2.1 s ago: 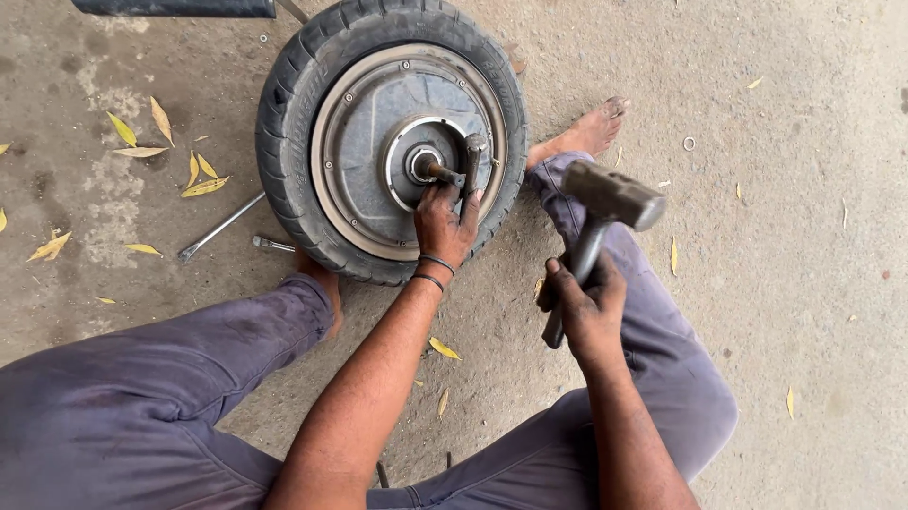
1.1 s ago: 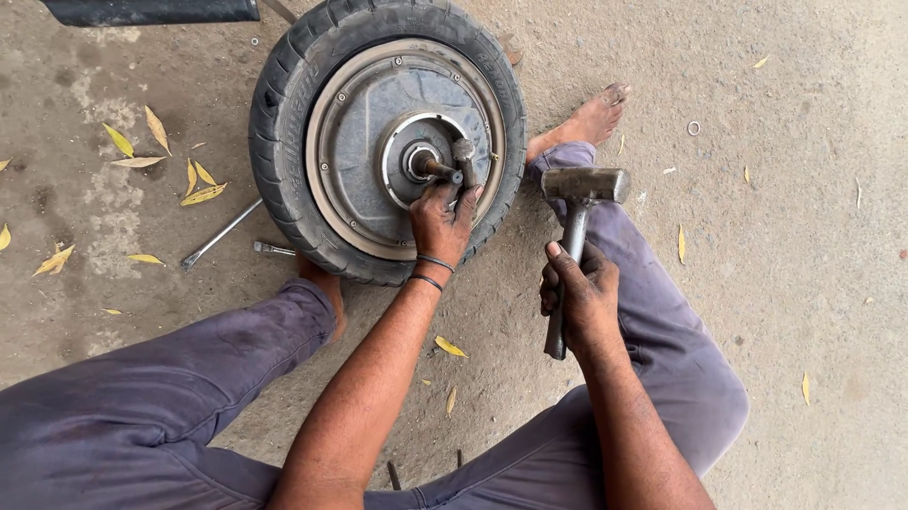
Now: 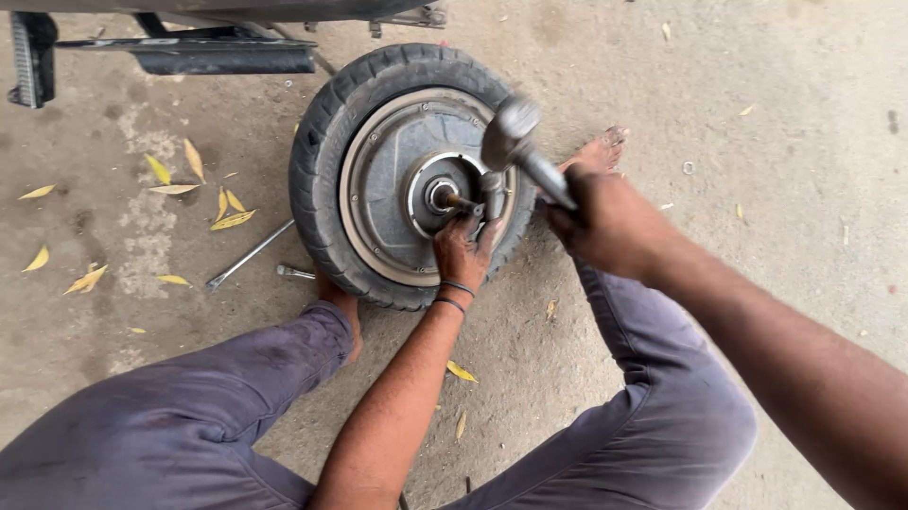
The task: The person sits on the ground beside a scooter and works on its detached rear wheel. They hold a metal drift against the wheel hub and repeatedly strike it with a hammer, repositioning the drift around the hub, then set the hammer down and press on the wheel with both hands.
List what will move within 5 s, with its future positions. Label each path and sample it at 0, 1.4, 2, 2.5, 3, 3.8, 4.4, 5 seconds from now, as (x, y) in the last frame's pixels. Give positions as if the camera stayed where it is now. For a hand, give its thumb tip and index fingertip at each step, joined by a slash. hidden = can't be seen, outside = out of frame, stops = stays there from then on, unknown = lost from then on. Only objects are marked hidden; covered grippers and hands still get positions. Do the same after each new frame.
steel hammer: (532, 162) (604, 246) (539, 177) (607, 261) (599, 260) (748, 110) (612, 305) (616, 297)
right hand: (544, 209)/(561, 200) (578, 279)/(582, 287) (558, 236)/(572, 230) (576, 293)/(579, 305) (570, 295)/(573, 302) (632, 154)/(637, 169) (587, 297)/(591, 300) (593, 282)/(595, 294)

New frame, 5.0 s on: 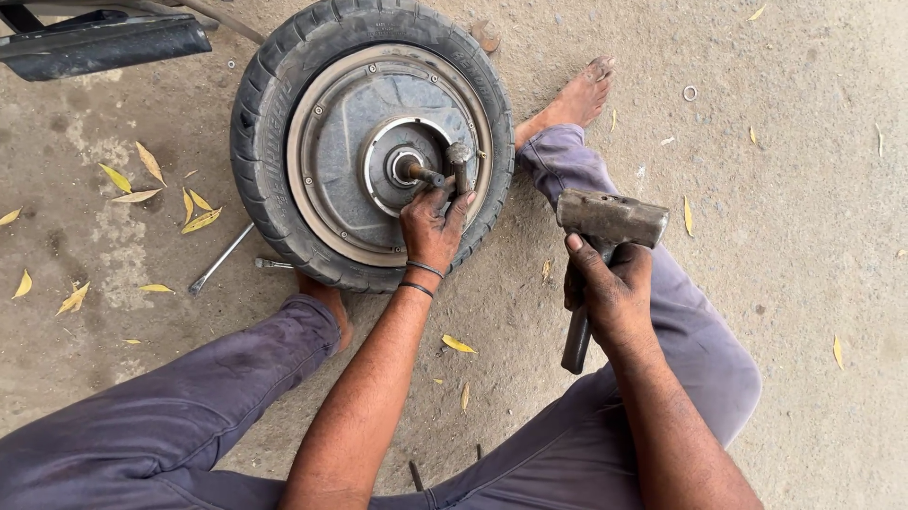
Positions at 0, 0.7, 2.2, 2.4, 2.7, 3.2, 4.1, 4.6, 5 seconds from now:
steel hammer: (600, 252) (607, 229) (499, 230) (526, 191) (494, 233) (492, 233) (540, 215) (504, 215) (543, 201)
metal drift with long handle: (461, 170) (467, 169) (468, 161) (454, 173) (447, 168) (446, 171) (432, 162) (426, 161) (425, 163)
left hand: (472, 193)/(458, 178) (476, 192)/(464, 178) (466, 189)/(458, 183) (457, 198)/(448, 191) (452, 196)/(442, 192) (453, 199)/(442, 198) (443, 178)/(438, 178) stops
right hand: (572, 240)/(578, 251) (586, 231)/(592, 238) (491, 250)/(512, 246) (515, 231)/(528, 238) (489, 243)/(503, 241) (489, 253)/(512, 250) (509, 229)/(521, 231) (494, 231)/(506, 221) (505, 214)/(514, 201)

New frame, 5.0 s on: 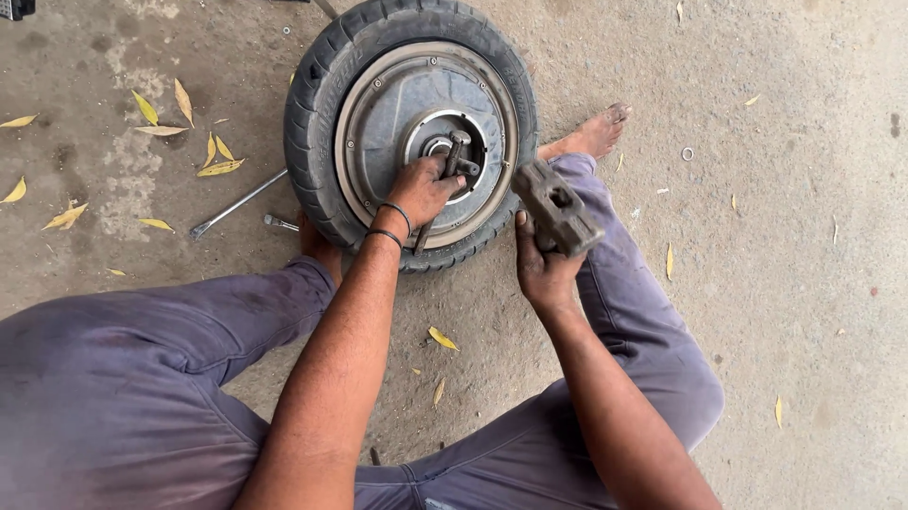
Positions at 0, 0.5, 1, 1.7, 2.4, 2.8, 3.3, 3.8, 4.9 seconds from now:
steel hammer: (556, 215) (579, 209) (598, 198) (528, 241) (492, 241) (520, 219) (506, 242) (521, 238) (617, 243)
metal drift with long handle: (451, 162) (449, 165) (447, 166) (439, 181) (442, 176) (439, 185) (437, 191) (432, 197) (420, 208)
left hand: (465, 180)/(455, 178) (465, 179)/(452, 181) (464, 180)/(458, 177) (458, 180)/(457, 178) (462, 178)/(462, 179) (461, 181)/(461, 183) (457, 183)/(459, 184) (452, 184)/(455, 181) (437, 177)/(439, 174)
right hand: (521, 220)/(529, 211) (541, 207)/(545, 208) (549, 206)/(567, 223) (515, 256)/(526, 247) (498, 259)/(509, 257) (501, 250)/(518, 253) (494, 265)/(508, 264) (494, 268)/(503, 264) (505, 250)/(517, 249)

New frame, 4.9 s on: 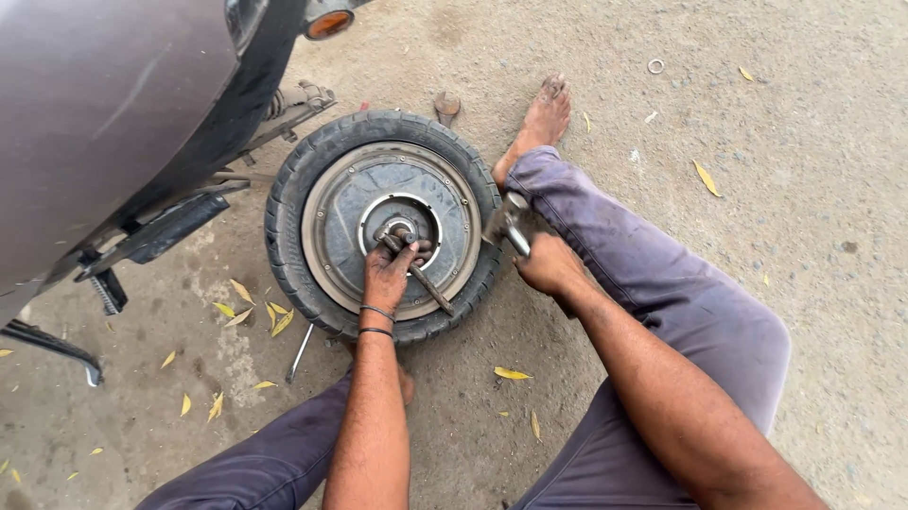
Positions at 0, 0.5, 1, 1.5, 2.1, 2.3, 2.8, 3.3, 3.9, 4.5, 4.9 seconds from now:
steel hammer: (516, 234) (524, 268) (554, 319) (540, 295) stops
metal drift with long handle: (417, 272) (383, 298) (308, 311) (288, 281) (287, 300) (265, 267) (278, 306) (309, 339) (275, 303) (270, 268) (301, 308)
left hand: (415, 240)/(418, 235) (355, 239)/(361, 254) (340, 284)/(271, 287) (320, 258)/(269, 259) (305, 270)/(282, 270) (287, 239)/(267, 243) (295, 277)/(282, 278) (322, 310)/(313, 307) (293, 274)/(277, 271) (293, 238)/(281, 242) (315, 274)/(304, 283)
right hand: (515, 262)/(531, 254) (517, 274)/(535, 255) (501, 273)/(518, 252) (473, 280)/(495, 268) (472, 261)/(501, 272) (466, 296)/(492, 295) (469, 272)/(498, 284) (477, 244)/(507, 242) (470, 279)/(502, 290) (453, 310)/(484, 314) (472, 275)/(497, 288)

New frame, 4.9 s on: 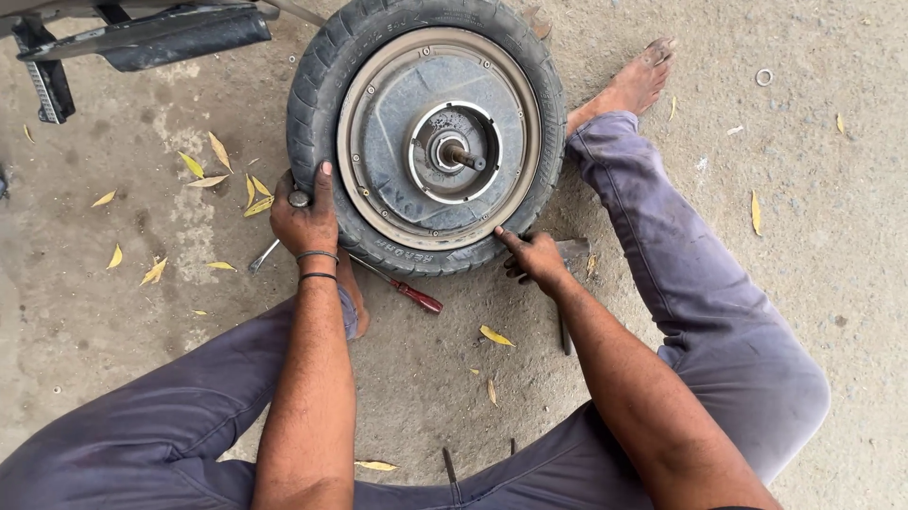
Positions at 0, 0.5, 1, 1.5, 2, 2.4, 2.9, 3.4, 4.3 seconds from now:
steel hammer: (567, 276) (567, 276) (567, 276) (564, 274) (567, 255) (498, 254) (576, 246) (582, 218) (507, 251)
metal drift with long handle: (298, 200) (276, 162) (288, 190) (383, 226) (406, 233) (416, 225) (416, 228) (413, 228) (404, 234)
left hand: (329, 166)/(307, 172) (314, 130)/(284, 129) (298, 149)/(304, 168) (399, 190)/(399, 208) (425, 210)/(419, 220) (432, 204)/(421, 215) (432, 207)/(419, 211) (431, 205)/(422, 211) (426, 209)/(428, 216)
right hand: (493, 229)/(508, 249) (469, 287)/(482, 272) (499, 252)/(518, 251) (542, 289)/(572, 273) (563, 267)/(576, 271) (500, 254)/(507, 265) (554, 250)/(554, 259) (551, 238)/(554, 247) (497, 266)/(511, 272)

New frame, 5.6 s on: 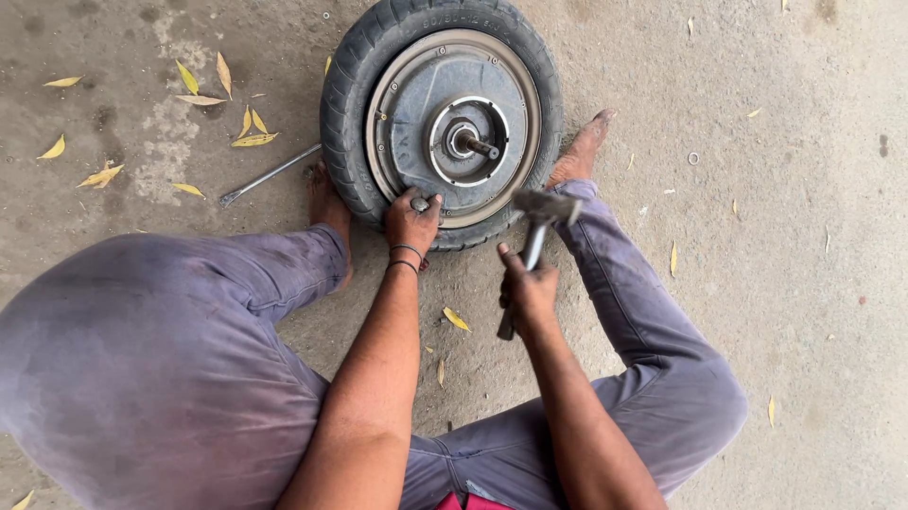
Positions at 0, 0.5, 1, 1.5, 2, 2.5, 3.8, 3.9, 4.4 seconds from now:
steel hammer: (536, 237) (481, 244) (499, 235) (488, 265) (477, 267) (470, 269) (440, 266) (440, 268) (459, 247)
metal drift with long handle: (418, 204) (418, 205) (421, 206) (417, 208) (410, 213) (406, 215) (402, 219) (406, 218) (396, 243)
left hand: (440, 190)/(429, 195) (442, 190)/(432, 195) (444, 193)/(440, 201) (441, 195)/(436, 203) (440, 197)/(436, 201) (434, 199)/(430, 202) (427, 198)/(423, 211) (431, 198)/(427, 213) (417, 202)/(415, 217)
right hand: (504, 249)/(515, 261) (471, 268)/(487, 266) (483, 256)/(499, 260) (471, 289)/(486, 293) (463, 285)/(477, 292) (457, 285)/(469, 287) (437, 292)/(449, 284) (435, 291)/(447, 282) (449, 262)/(461, 265)

